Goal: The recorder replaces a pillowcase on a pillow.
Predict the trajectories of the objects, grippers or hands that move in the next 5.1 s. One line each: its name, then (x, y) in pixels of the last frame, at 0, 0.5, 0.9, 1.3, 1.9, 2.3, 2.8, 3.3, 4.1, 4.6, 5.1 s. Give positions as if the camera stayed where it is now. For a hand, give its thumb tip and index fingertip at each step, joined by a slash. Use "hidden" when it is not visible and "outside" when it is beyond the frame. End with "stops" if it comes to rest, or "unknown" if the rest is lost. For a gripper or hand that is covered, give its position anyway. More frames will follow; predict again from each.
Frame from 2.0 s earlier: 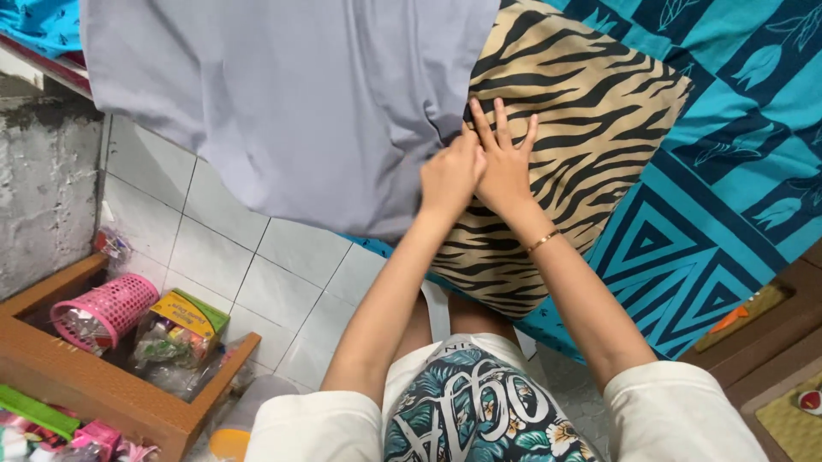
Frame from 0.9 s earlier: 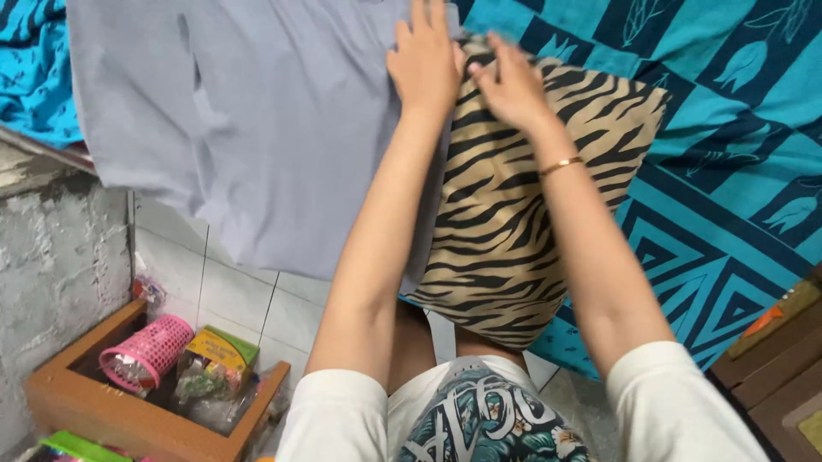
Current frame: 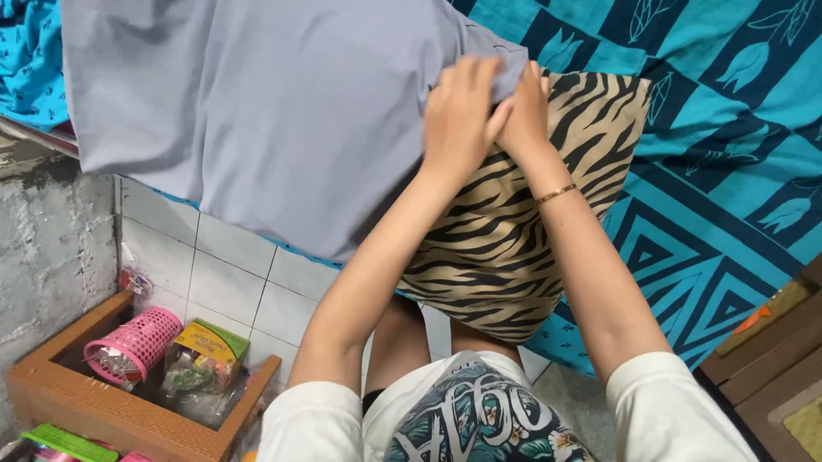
grey pillowcase: (276, 109) (288, 129) (314, 141) (308, 142) (323, 151) (324, 140) (290, 110) (139, 159) (273, 86) (276, 70) (300, 85)
tiger-striped pillow: (501, 199) (518, 210) (550, 188) (528, 199) (526, 207) (523, 212) (520, 243) outside (456, 219) (455, 210) (467, 211)
left hand: (511, 103)/(497, 72) (459, 170)/(450, 146) (513, 200)/(510, 189) (413, 267)/(401, 251) (404, 284)/(399, 277) (317, 233)/(321, 222) (284, 209)/(291, 196) outside (422, 216)/(424, 182) (441, 161)/(433, 117) (442, 169)/(428, 138)
right hand: (482, 93)/(492, 69) (501, 143)/(536, 113) (493, 206)/(485, 198) (431, 217)/(431, 185) (418, 263)/(429, 240) (405, 305)/(396, 280) (449, 305)/(409, 271) (518, 381)/(439, 311) (475, 134)/(473, 117) (468, 69)/(466, 63) (479, 125)/(470, 103)

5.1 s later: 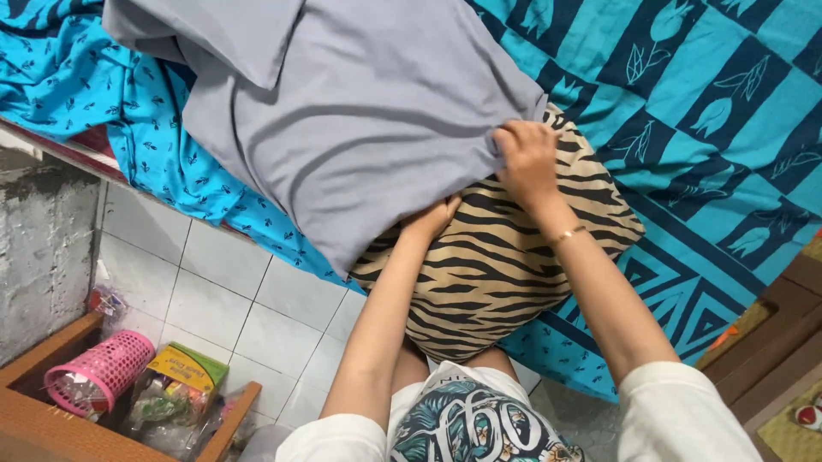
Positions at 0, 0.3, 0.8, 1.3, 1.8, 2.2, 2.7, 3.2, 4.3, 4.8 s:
grey pillowcase: (347, 109) (355, 121) (374, 133) (368, 158) (393, 167) (404, 174) (426, 165) (390, 191) (388, 178) (381, 137)
tiger-striped pillow: (482, 231) (488, 239) (492, 235) (494, 236) (482, 253) (494, 244) (520, 225) (486, 260) (523, 252) (525, 245)
left hand: (460, 191)/(447, 163) (460, 193)/(448, 165) (445, 223)/(433, 199) (432, 244)/(427, 227) (409, 295)/(396, 278) (412, 285)/(389, 286) (399, 265)/(402, 255) (404, 314)/(393, 301) (475, 281)/(472, 275) (566, 146)/(569, 110)
right hand: (505, 153)/(499, 134) (531, 162)/(518, 148) (438, 225)/(427, 215) (423, 264)/(418, 255) (398, 250)/(396, 244) (413, 270)/(408, 275) (456, 293)/(463, 311) (468, 244)/(454, 231) (544, 190)/(552, 166) (536, 172)/(531, 146)

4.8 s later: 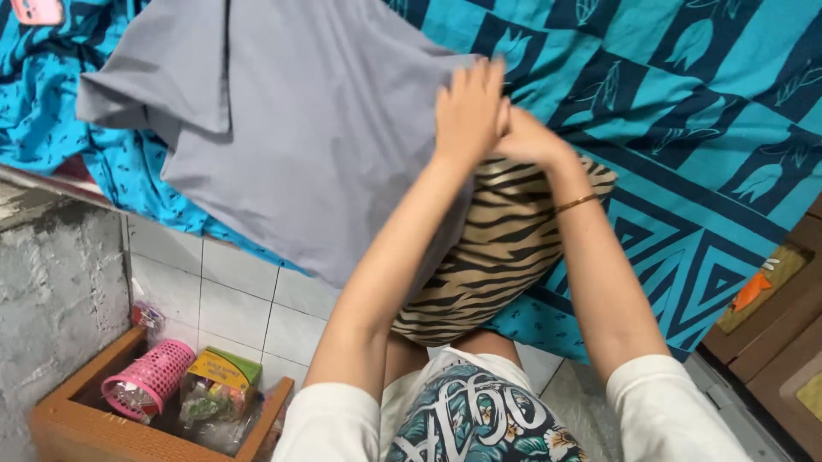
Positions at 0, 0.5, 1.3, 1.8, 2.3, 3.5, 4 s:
grey pillowcase: (308, 128) (316, 103) (341, 117) (352, 126) (364, 146) (319, 129) (34, 240)
tiger-striped pillow: (482, 218) (477, 212) (500, 226) (493, 214) (487, 229) (465, 244) (387, 454)
left hand: (501, 107)/(493, 67) (531, 95)/(528, 94) (526, 151)/(524, 147) (495, 198)/(486, 184) (477, 233)/(477, 225) (246, 187)/(257, 179) outside
right hand: (480, 140)/(474, 113) (463, 134)/(467, 106) (540, 135)/(554, 98) (563, 109)/(557, 98) (560, 131)/(551, 117) (414, 289)/(396, 249) (460, 347)/(442, 306)

